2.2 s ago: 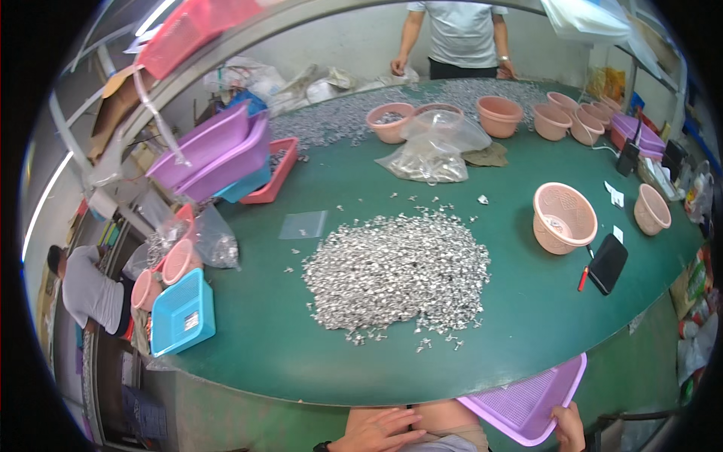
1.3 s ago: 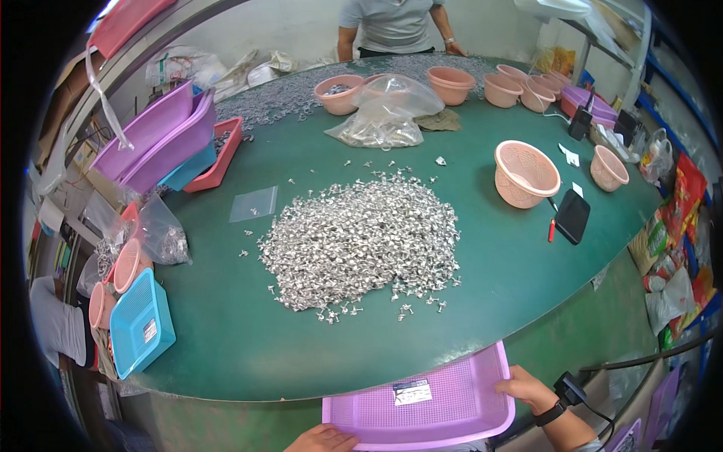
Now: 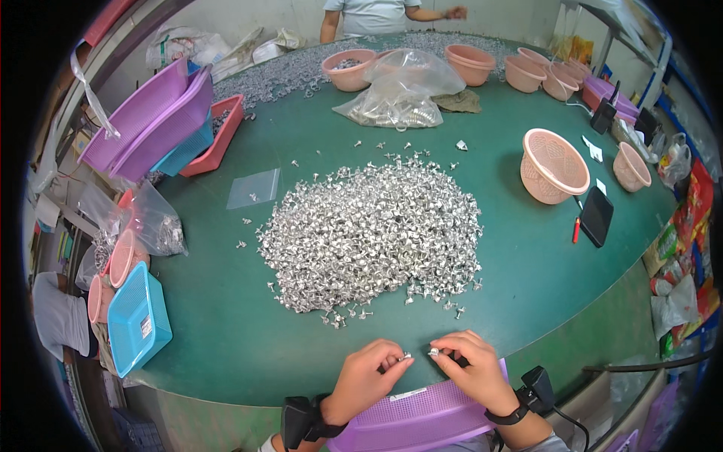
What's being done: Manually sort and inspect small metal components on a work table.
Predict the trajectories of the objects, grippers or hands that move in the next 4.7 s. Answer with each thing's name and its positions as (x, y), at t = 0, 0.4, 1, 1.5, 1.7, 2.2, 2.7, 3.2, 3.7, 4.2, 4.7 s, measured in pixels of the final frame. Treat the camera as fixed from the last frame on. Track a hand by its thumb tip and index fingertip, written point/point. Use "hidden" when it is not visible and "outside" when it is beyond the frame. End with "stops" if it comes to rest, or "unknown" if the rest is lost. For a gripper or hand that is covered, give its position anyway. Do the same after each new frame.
small silver metal part: (407, 356) (414, 367) (419, 362) (420, 368) (417, 367) (421, 367) (414, 365) (416, 367) (416, 366) (416, 368) (422, 374)
small silver metal part: (433, 351) (433, 366) (424, 361) (425, 363) (428, 362) (426, 363) (436, 362) (437, 364) (440, 360) (477, 332) (509, 305)
small silver metal part: (460, 312) (460, 312) (460, 312) (460, 312) (460, 312) (460, 312) (460, 312) (460, 312) (460, 312) (460, 312) (440, 363)
left hand: (407, 363)/(401, 357) (405, 373)/(408, 359) (411, 372)/(415, 353) (410, 372)/(423, 365) (408, 368)/(422, 367) (412, 376)/(418, 361) (409, 374)/(414, 362) (410, 375)/(415, 366) (411, 374)/(419, 368) (410, 374)/(416, 369) (424, 380)/(427, 368)
right hand: (436, 358)/(436, 346) (434, 370)/(438, 361) (426, 373)/(427, 358) (427, 375)/(427, 359) (430, 376)/(431, 357) (428, 377)/(429, 358) (435, 373)/(430, 355) (438, 376)/(429, 356) (441, 373)/(441, 356) (474, 317)/(483, 308) (450, 367)/(442, 356)

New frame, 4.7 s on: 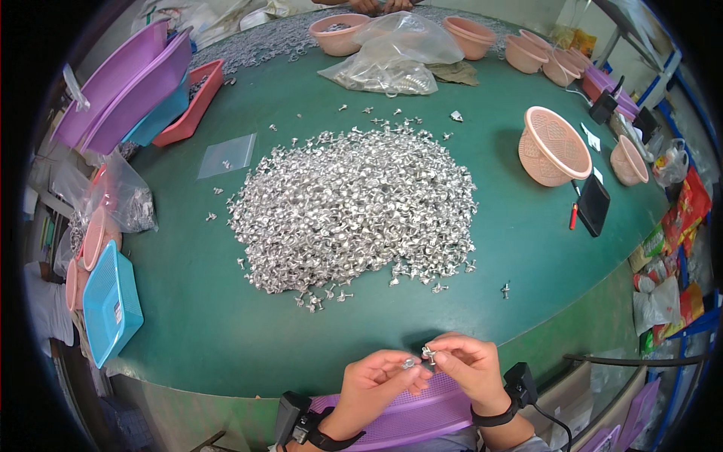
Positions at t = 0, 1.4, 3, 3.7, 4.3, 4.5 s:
left hand: (410, 371)/(413, 357) (406, 361)/(399, 356) (409, 366)/(413, 324) (397, 367)/(392, 353) (411, 360)/(402, 348) (407, 364)/(397, 351)
right hand: (439, 357)/(430, 346) (435, 330)/(434, 315) (418, 363)/(416, 349) (424, 350)/(424, 347) (435, 341)/(434, 327) (432, 342)/(430, 326)

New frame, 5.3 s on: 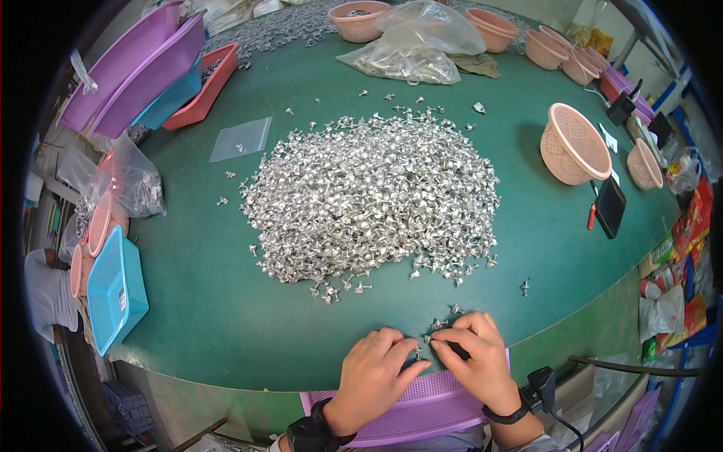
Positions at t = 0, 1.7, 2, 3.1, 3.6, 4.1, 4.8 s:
small silver metal part: (525, 288) (525, 288) (525, 288) (517, 289) (527, 315) (521, 321) (515, 326)
small silver metal part: (455, 310) (458, 313) (448, 324) hidden hidden hidden hidden
right hand: (440, 345)/(440, 334) (463, 324)/(471, 315) (456, 331)/(463, 322) (518, 299)/(527, 289) (525, 321)/(522, 312) (515, 330)/(521, 317) (525, 330)/(521, 316)

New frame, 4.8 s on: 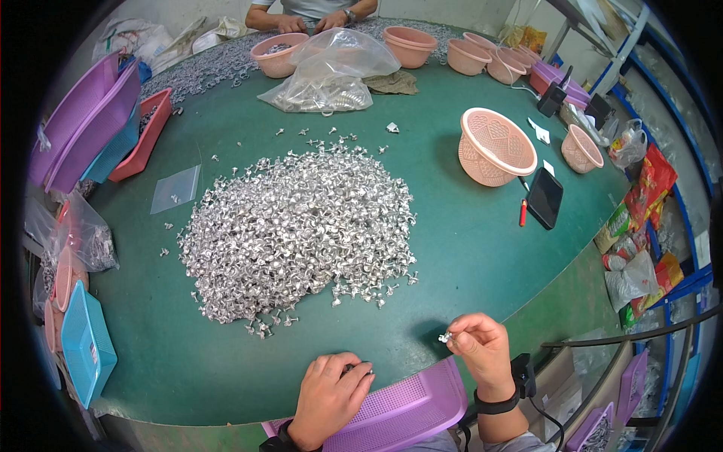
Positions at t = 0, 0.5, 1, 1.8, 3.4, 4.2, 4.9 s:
small silver metal part: (444, 338) (445, 339) (424, 342) (416, 331) stops
small silver metal part: hidden hidden hidden hidden (374, 366) (378, 389) (381, 391)
left hand: (366, 378)/(367, 368) (368, 379)/(363, 363) (368, 378)/(363, 366) (378, 399)/(376, 390) (357, 386)/(341, 381) (376, 397)/(378, 378) (378, 401)/(378, 377)
right hand: (459, 339)/(453, 326) (452, 345)/(449, 329) (434, 350)/(436, 335) (392, 398)/(391, 386) (381, 375)/(384, 363) (385, 398)/(386, 389) (385, 398)/(388, 386)

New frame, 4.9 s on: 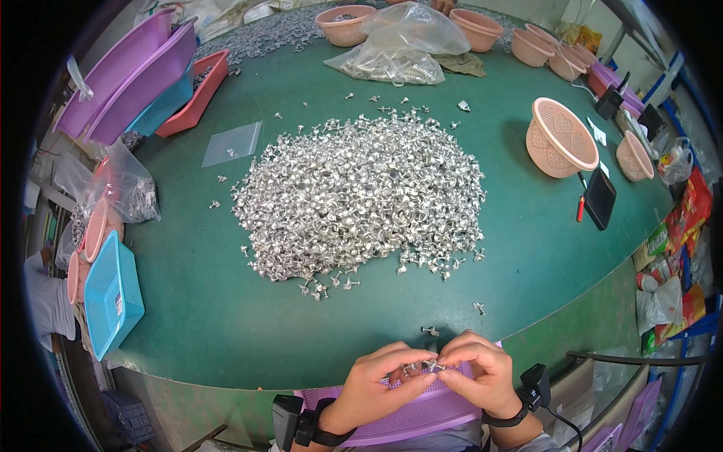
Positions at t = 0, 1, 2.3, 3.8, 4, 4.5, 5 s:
left hand: (429, 378)/(434, 352) (407, 358)/(405, 355) (409, 376)/(407, 370) (409, 371)/(420, 362) (422, 382)/(428, 374) (425, 346)/(421, 333) (409, 351)/(409, 340)
right hand: (437, 374)/(443, 362) (443, 343)/(445, 332) (477, 317)/(484, 306) (459, 317)/(463, 301) (439, 334)/(441, 319) (445, 334)/(446, 325) (452, 328)/(458, 320)

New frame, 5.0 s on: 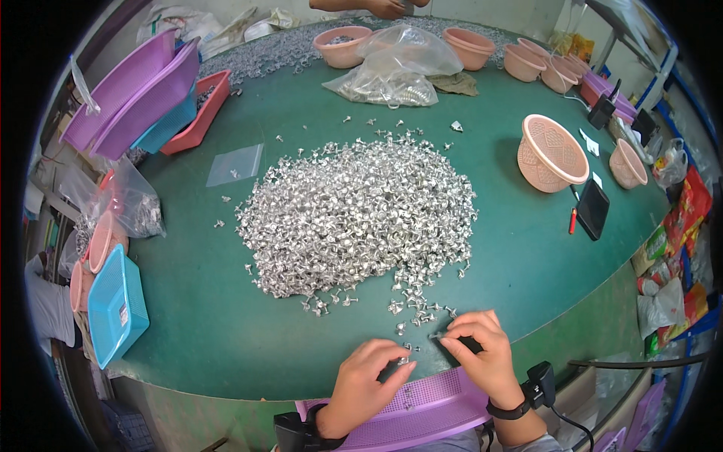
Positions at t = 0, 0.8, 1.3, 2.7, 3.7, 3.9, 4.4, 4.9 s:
small silver metal part: (403, 360) (414, 367) (415, 369) (415, 375) hidden hidden hidden hidden
small silver metal part: hidden hidden (432, 339) (431, 337) (431, 383) (431, 383) (430, 382) (424, 386)
left hand: (405, 364)/(406, 353) (415, 378)/(411, 361) (417, 382)/(415, 354) (409, 382)/(425, 360) (419, 390)/(420, 383) (418, 391)/(420, 387) (420, 391)/(421, 382) (412, 386)/(414, 374)
right hand: (447, 341)/(452, 333) (444, 344)/(447, 336) (431, 372)/(431, 359) (438, 346)/(443, 333) (432, 392)/(433, 370) (432, 392)/(432, 372) (430, 392)/(431, 371) (437, 392)/(436, 368)

